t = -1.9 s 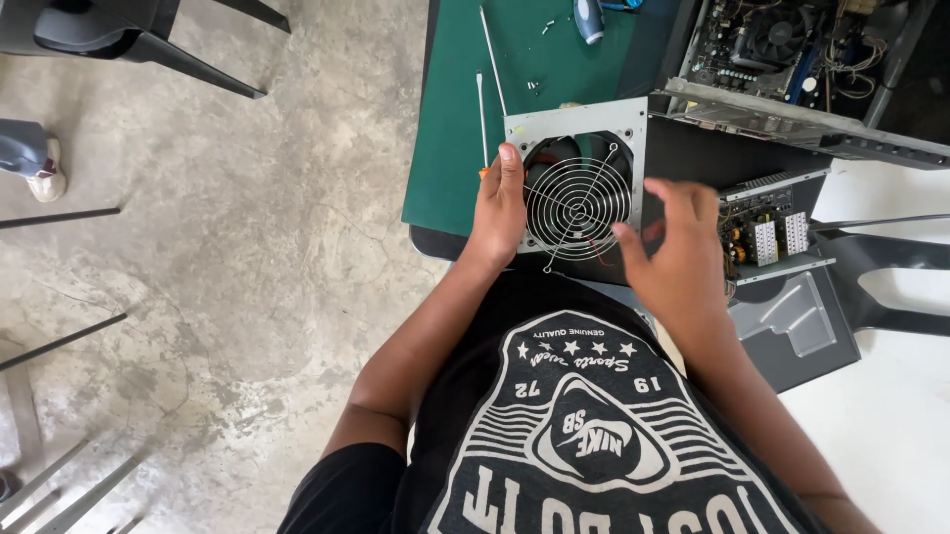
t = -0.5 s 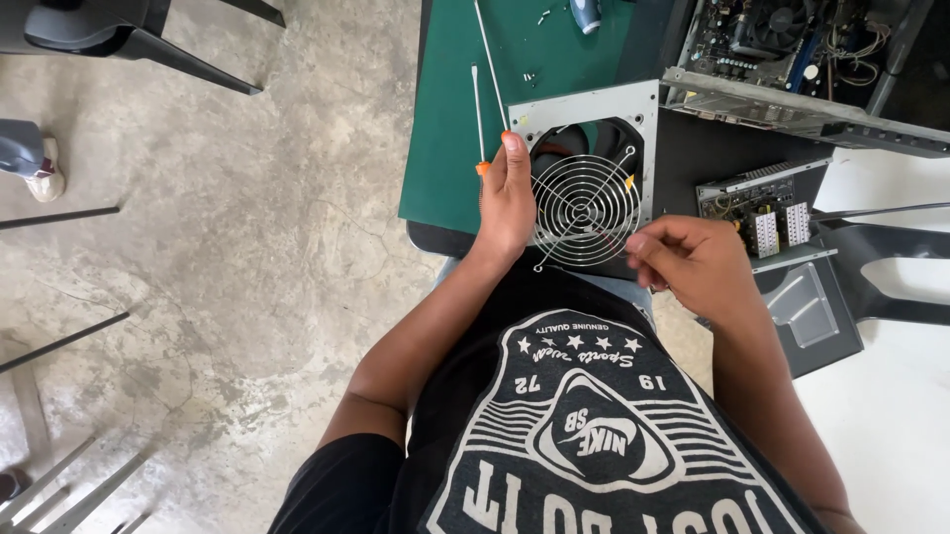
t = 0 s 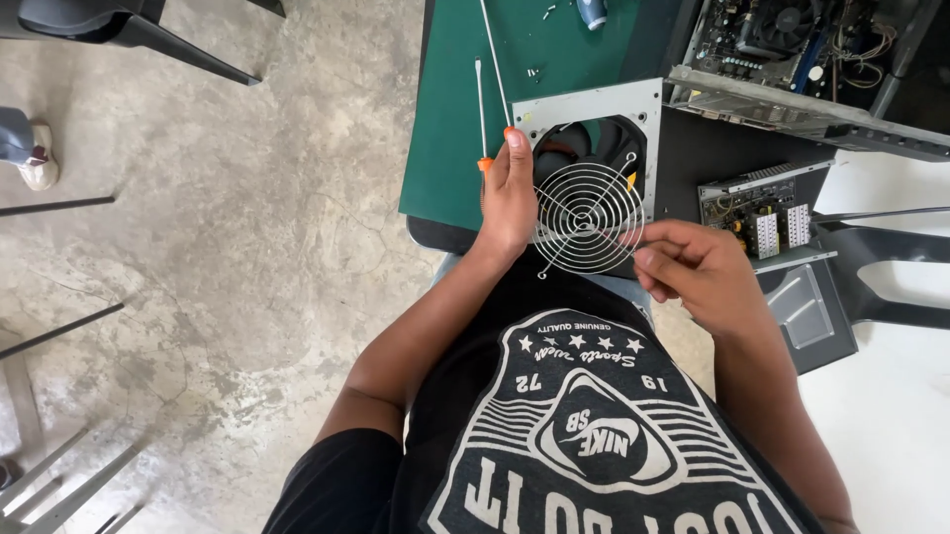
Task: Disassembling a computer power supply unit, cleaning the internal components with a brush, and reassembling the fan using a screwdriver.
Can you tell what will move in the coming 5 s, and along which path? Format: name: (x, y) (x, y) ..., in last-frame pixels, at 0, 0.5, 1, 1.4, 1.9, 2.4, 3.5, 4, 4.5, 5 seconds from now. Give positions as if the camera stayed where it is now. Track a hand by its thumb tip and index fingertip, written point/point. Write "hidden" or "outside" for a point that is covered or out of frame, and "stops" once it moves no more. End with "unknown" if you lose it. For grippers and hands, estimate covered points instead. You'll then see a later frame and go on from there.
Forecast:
grey metal power supply cover with fan: (588, 163) (588, 167) (590, 170) (589, 168) (572, 155) (569, 144) (600, 175) (689, 215) (778, 226) (778, 231)
round wire fan grille: (588, 217) (586, 183) (592, 185) (588, 182) (574, 170) (569, 157) (593, 194) (677, 236) (760, 258) (765, 263)
left hand: (520, 132)/(519, 128) (523, 131)/(522, 130) (557, 145)/(537, 125) (550, 143)/(547, 133) (533, 124)/(538, 135) (531, 109)/(514, 121) (563, 148)/(563, 146) (666, 178)/(647, 170) (796, 219)/(729, 177) (827, 237)/(742, 186)
right hand: (645, 256)/(629, 242) (644, 218)/(630, 205) (643, 223)/(634, 211) (653, 214)/(678, 206) (607, 258)/(635, 226) (609, 222)/(615, 224) (793, 298)/(755, 293) (716, 220)/(725, 191) (842, 224)/(809, 226) (839, 223)/(825, 209)

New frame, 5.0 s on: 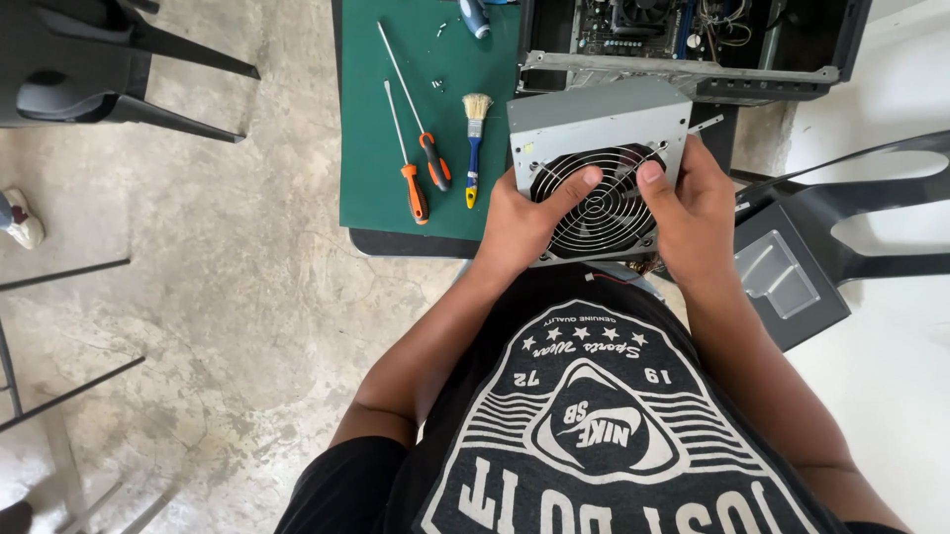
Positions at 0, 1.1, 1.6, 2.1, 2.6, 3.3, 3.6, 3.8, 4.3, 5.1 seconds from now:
grey metal power supply cover with fan: (598, 172) (631, 179) (650, 184) (658, 190) (652, 189) (652, 200) (649, 200) (648, 200) (647, 198) (640, 202)
round wire fan grille: (595, 203) (625, 203) (639, 210) (644, 215) (636, 213) (637, 219) (635, 220) (633, 218) (634, 219) (622, 217)
left hand: (610, 163)/(569, 139) (600, 157)/(581, 113) (605, 158)/(605, 106) (608, 175)/(622, 128) (591, 164)/(590, 145) (586, 170)/(600, 132) stops
right hand: (646, 156)/(642, 147) (703, 162)/(698, 112) (718, 166)/(716, 121) (709, 186)/(706, 145) (677, 201)/(705, 144) (666, 194)/(705, 136) (665, 200)/(702, 146) (662, 202)/(705, 148) (682, 207)/(705, 145) (706, 202)/(689, 165)

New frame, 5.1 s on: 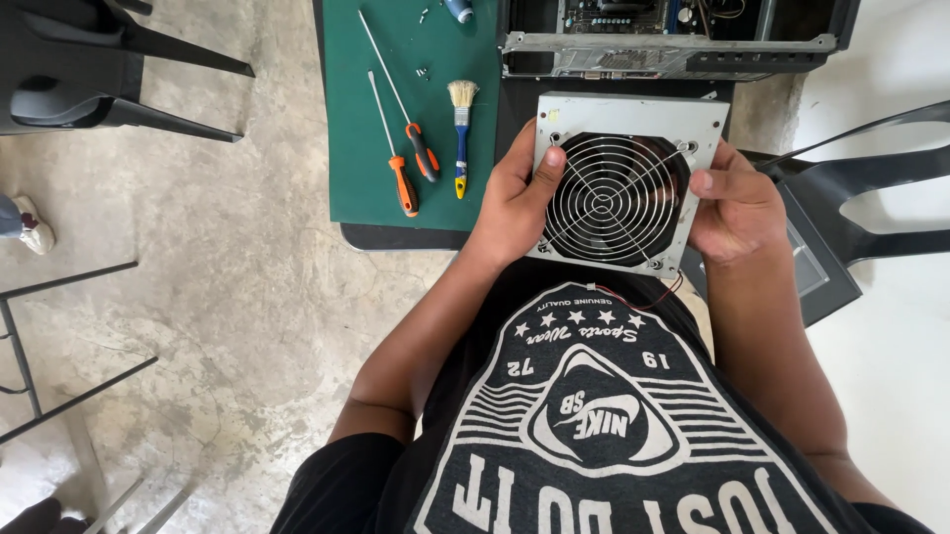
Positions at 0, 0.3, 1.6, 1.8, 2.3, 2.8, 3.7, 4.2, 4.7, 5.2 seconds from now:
grey metal power supply cover with fan: (620, 182) (619, 180) (608, 152) (608, 149) (587, 165) (587, 151) (583, 162) (582, 179) stops
round wire fan grille: (603, 199) (599, 195) (587, 176) (589, 174) (580, 189) (590, 180) (582, 187) (575, 196) stops
left hand: (556, 148)/(575, 110) (556, 146)/(548, 96) (520, 155)/(524, 102) (523, 153)/(511, 90) (520, 153)/(526, 115) (538, 161)/(537, 116) (529, 156)/(542, 123) (519, 152)/(547, 130) (547, 160)/(556, 142) (554, 175)/(542, 141)
right hand: (691, 180)/(673, 142) (700, 177)/(671, 147) (685, 185)/(650, 179) (691, 179)/(653, 173) (666, 180)/(688, 215) (576, 213)/(580, 171) (565, 216)/(568, 170) (568, 242)/(570, 160) (583, 185)/(601, 162) (578, 188)/(589, 162)

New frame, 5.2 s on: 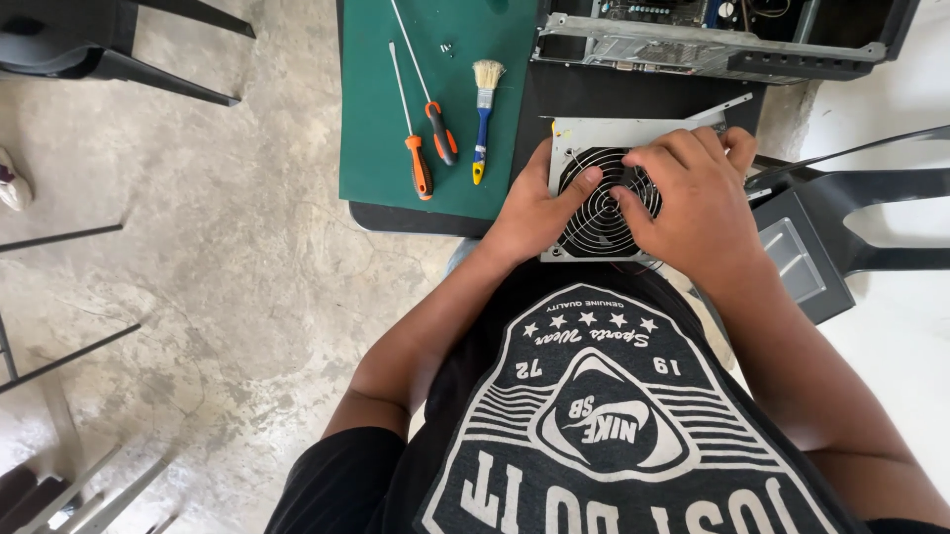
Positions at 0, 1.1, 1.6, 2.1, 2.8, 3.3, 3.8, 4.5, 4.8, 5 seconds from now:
grey metal power supply cover with fan: (617, 185) (610, 168) (610, 177) (601, 183) (479, 205) (461, 199) (461, 186) (495, 194) stops
round wire fan grille: (609, 202) (602, 198) (598, 205) (586, 207) (480, 215) (462, 211) (459, 198) (492, 211) stops
left hand: (594, 172)/(579, 135) (591, 172)/(564, 116) (581, 159)/(581, 142) (569, 156)/(574, 144) (450, 182)/(456, 185) (432, 178)/(439, 179) (432, 160)/(443, 164) (477, 168)/(480, 167) (480, 175)/(477, 171) (486, 175)/(483, 171)
right hand: (616, 188)/(631, 161) (609, 187)/(620, 160) (615, 195)/(623, 171) (597, 202)/(606, 174) (450, 50)/(448, 55) (461, 47)/(470, 62) (410, 40)/(409, 40) (470, 156)/(463, 157) (474, 149)/(475, 164) (482, 152)/(485, 163)

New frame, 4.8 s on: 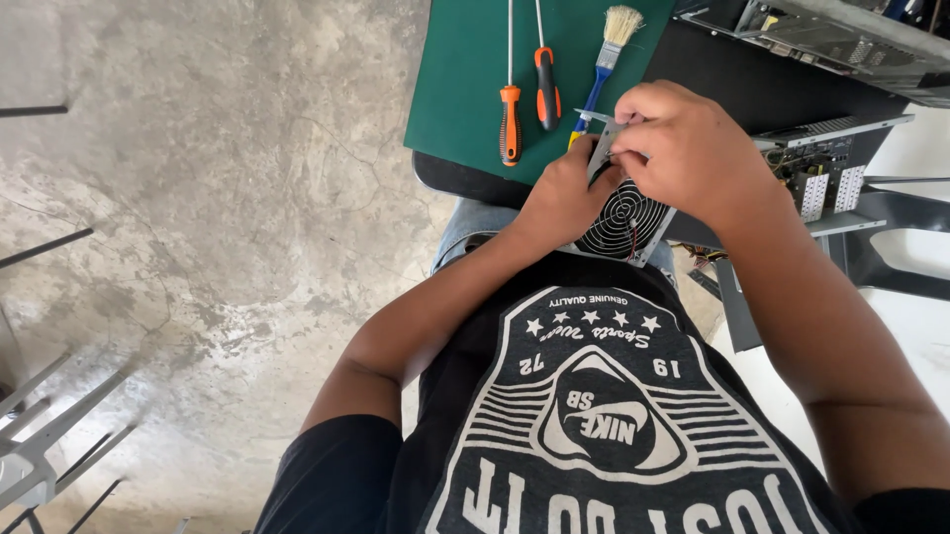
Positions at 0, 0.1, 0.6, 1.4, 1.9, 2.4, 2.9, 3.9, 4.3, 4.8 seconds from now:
grey metal power supply cover with fan: (629, 196) (634, 191) (633, 189) (606, 180) (618, 173) (612, 174) (615, 161) (634, 141) (648, 148) (656, 145)
round wire fan grille: (622, 217) (625, 212) (625, 209) (601, 196) (611, 190) (605, 191) (611, 182) (655, 154) (664, 158) (677, 164)
yellow-handled screwdriver: (684, 141) (684, 141) (684, 141) (684, 121) (688, 186) (677, 180) (684, 199) (723, 235) (733, 275) (738, 286)
small silver screw: (617, 148) (617, 149) (616, 149) (574, 135) (588, 130) (588, 133) hidden hidden hidden hidden
left hand: (621, 166)/(609, 157) (626, 166)/(614, 157) (632, 169)/(619, 149) (590, 145)/(581, 129) (601, 140)/(592, 126) (601, 144)/(585, 124) (606, 146)/(588, 122) (648, 156)/(626, 116) (660, 166)/(641, 125) (659, 166)/(647, 122)
right hand: (631, 138)/(626, 155) (634, 141)/(632, 154) (630, 152)/(629, 144) (676, 109)/(705, 98) (702, 171)/(707, 162) (680, 159)/(715, 184) (659, 185)/(705, 225) (691, 219)/(720, 210) (691, 234)/(690, 248) (703, 215)/(690, 241)

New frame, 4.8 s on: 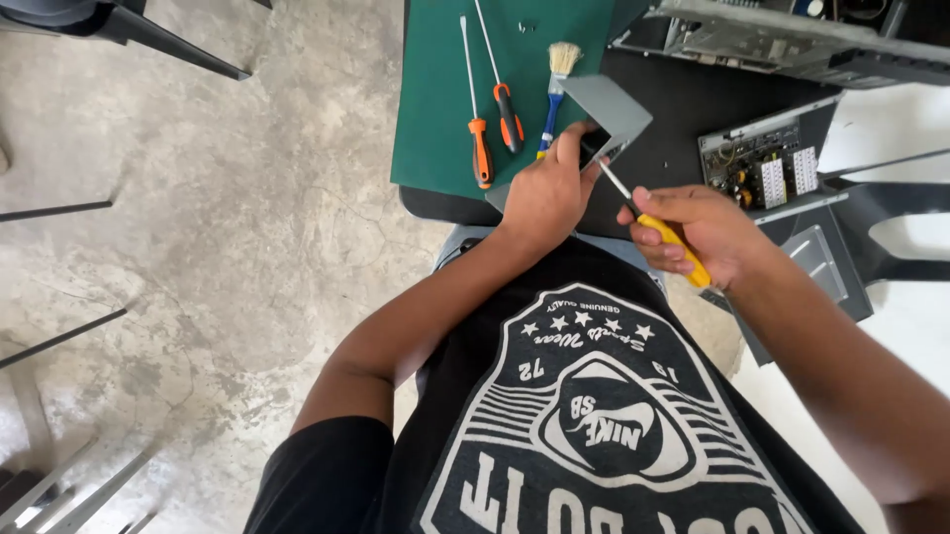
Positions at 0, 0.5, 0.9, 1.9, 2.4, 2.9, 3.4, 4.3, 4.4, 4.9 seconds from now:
grey metal power supply cover with fan: (594, 144) (607, 142) (522, 138) (458, 156) (464, 151) (520, 144) (660, 116) (730, 86) (742, 94) (830, 134)
round wire fan grille: (613, 154) (625, 158) (532, 149) (462, 169) (470, 163) (518, 157) (677, 132) (718, 99) (729, 109) (836, 148)
yellow-handled screwdriver: (656, 227) (652, 231) (650, 203) (590, 97) (567, 56) (624, 125) (701, 136) (937, 218) (887, 252) (817, 272)
small silver screw: hidden hidden hidden (404, 152) (415, 136) (482, 105) (516, 106) (606, 108) (616, 121) (729, 164)
left hand: (602, 162)/(581, 124) (609, 166)/(592, 126) (502, 120)/(482, 110) (407, 148)/(427, 151) (418, 129)/(425, 137) (495, 120)/(505, 115) (645, 108)/(648, 64) (656, 191)/(671, 137) (670, 199)/(680, 134) (747, 242)/(738, 207)
right hand: (636, 189)/(632, 215) (628, 185)/(627, 221) (623, 174)/(609, 200) unknown

